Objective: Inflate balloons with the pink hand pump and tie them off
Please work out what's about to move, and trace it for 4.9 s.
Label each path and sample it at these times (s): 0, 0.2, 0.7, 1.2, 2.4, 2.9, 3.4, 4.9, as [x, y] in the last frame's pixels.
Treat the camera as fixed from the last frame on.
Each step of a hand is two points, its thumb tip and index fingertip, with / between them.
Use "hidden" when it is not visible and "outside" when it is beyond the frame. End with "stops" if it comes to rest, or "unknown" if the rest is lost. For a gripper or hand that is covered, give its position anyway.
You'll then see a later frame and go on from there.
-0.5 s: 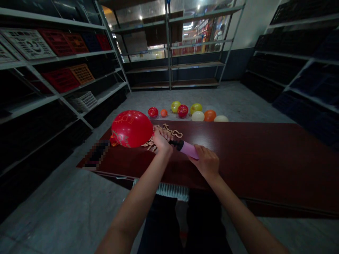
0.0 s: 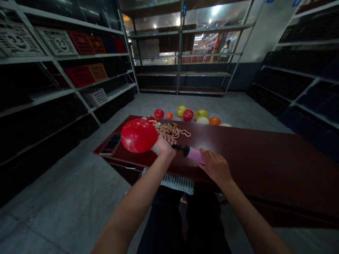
red Hello Kitty balloon: [139, 135] [130, 134] [131, 141] [135, 128] [142, 134] [131, 128] [135, 131] [141, 128]
pink hand pump: [195, 155] [205, 162] [209, 162] [197, 160] [203, 161] [215, 164] [214, 164] [207, 158]
left hand: [161, 130]/[164, 139] [154, 131]/[157, 139] [152, 128]/[158, 138] [162, 129]/[166, 140] [169, 127]/[174, 140] [157, 124]/[159, 134] [159, 124]/[164, 135] [167, 125]/[172, 136]
right hand: [199, 159]/[201, 151] [210, 164]/[212, 156] [212, 167]/[213, 157] [200, 165]/[204, 156] [203, 165]/[207, 155] [216, 169]/[220, 157] [214, 168]/[216, 157] [207, 164]/[209, 154]

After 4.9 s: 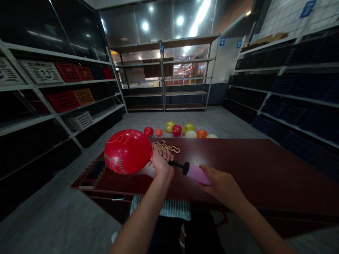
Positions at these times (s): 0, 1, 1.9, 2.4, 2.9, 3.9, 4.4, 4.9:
red Hello Kitty balloon: [128, 151] [111, 151] [130, 149] [108, 149] [139, 148] [109, 154] [129, 135] [132, 129]
pink hand pump: [198, 174] [205, 173] [191, 172] [192, 166] [192, 163] [198, 167] [184, 165] [188, 192]
left hand: [155, 144]/[160, 155] [141, 142]/[144, 150] [155, 146]/[159, 155] [137, 141]/[141, 148] [161, 143]/[167, 151] [138, 141]/[141, 148] [156, 138]/[159, 148] [156, 136]/[152, 141]
right hand: [199, 180]/[199, 169] [209, 178]/[208, 166] [193, 178]/[195, 167] [194, 171]/[196, 162] [194, 168]/[197, 160] [204, 172]/[206, 163] [184, 173]/[194, 169] [184, 187]/[185, 200]

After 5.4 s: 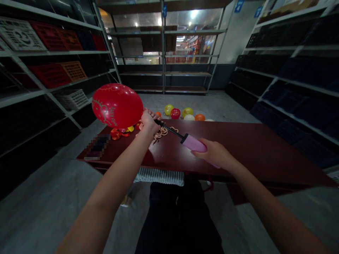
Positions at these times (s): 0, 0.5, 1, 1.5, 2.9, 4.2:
red Hello Kitty balloon: [118, 106] [125, 108] [124, 122] [126, 121] [115, 122] [108, 124]
pink hand pump: [194, 145] [189, 136] [201, 145] [193, 141] [192, 141] [201, 143]
left hand: [147, 107]/[149, 114] [158, 110]/[163, 119] [149, 115]/[150, 120] [151, 112]/[156, 121] [150, 114]/[154, 122] [143, 117]/[149, 125]
right hand: [192, 151]/[196, 145] [189, 142]/[197, 137] [202, 150]/[206, 142] [194, 146]/[199, 140] [192, 146]/[198, 141] [204, 147]/[207, 142]

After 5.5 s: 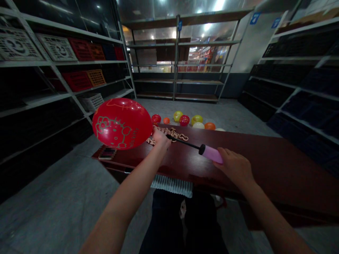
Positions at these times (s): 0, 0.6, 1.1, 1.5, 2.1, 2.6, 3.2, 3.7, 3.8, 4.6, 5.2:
red Hello Kitty balloon: [122, 124] [137, 120] [129, 114] [135, 123] [142, 123] [131, 120] [143, 114] [140, 116] [135, 116] [140, 113] [140, 119]
pink hand pump: [212, 154] [196, 151] [207, 158] [211, 157] [200, 152] [209, 161] [200, 152] [206, 155] [209, 157] [203, 154] [204, 156]
left hand: [156, 124]/[159, 131] [170, 122]/[173, 132] [161, 119]/[162, 127] [163, 122]/[166, 129] [172, 123]/[175, 132] [158, 124]/[161, 129] [173, 122]/[176, 132] [168, 122]/[170, 129] [165, 122]/[166, 128] [173, 120]/[176, 130] [167, 122]/[169, 129]
right hand: [216, 159]/[218, 152] [198, 157]/[202, 153] [210, 162]/[213, 156] [213, 163]/[216, 157] [202, 158]/[207, 153] [212, 166]/[214, 158] [200, 159]/[205, 155] [208, 161]/[212, 153] [211, 163]/[216, 155] [202, 161]/[209, 156] [207, 162]/[212, 155]

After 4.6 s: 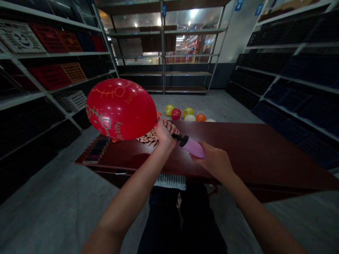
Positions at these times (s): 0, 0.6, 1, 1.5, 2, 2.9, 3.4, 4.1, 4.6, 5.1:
red Hello Kitty balloon: [121, 109] [124, 116] [121, 124] [123, 120] [110, 123] [133, 105] [125, 113] [116, 125] [130, 117] [107, 110]
pink hand pump: [193, 147] [195, 149] [203, 152] [188, 140] [188, 142] [193, 141] [189, 141] [191, 141] [191, 141] [188, 142]
left hand: [160, 115]/[164, 125] [155, 118]/[158, 125] [151, 121]/[154, 127] [159, 120]/[163, 128] [147, 120]/[148, 126] [168, 118]/[173, 128] [157, 117]/[161, 124] [151, 118]/[157, 125] [164, 120]/[170, 128] [146, 116]/[149, 123]
right hand: [192, 154]/[199, 149] [198, 155]/[203, 147] [206, 156]/[207, 151] [190, 145]/[195, 140] [190, 146]/[193, 138] [193, 146]/[196, 139] [191, 145]/[194, 139] stops

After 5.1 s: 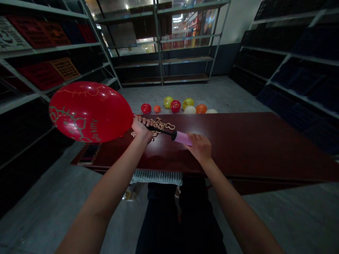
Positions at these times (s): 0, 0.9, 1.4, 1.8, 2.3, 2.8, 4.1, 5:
red Hello Kitty balloon: [91, 111] [130, 117] [109, 115] [83, 109] [125, 105] [108, 113] [114, 108] [100, 116]
left hand: [136, 114]/[140, 122] [161, 116]/[166, 125] [147, 114]/[150, 123] [130, 111]/[134, 118] [160, 113]/[166, 122] [149, 112]/[154, 122] [156, 113]/[161, 122] [138, 107]/[145, 117]

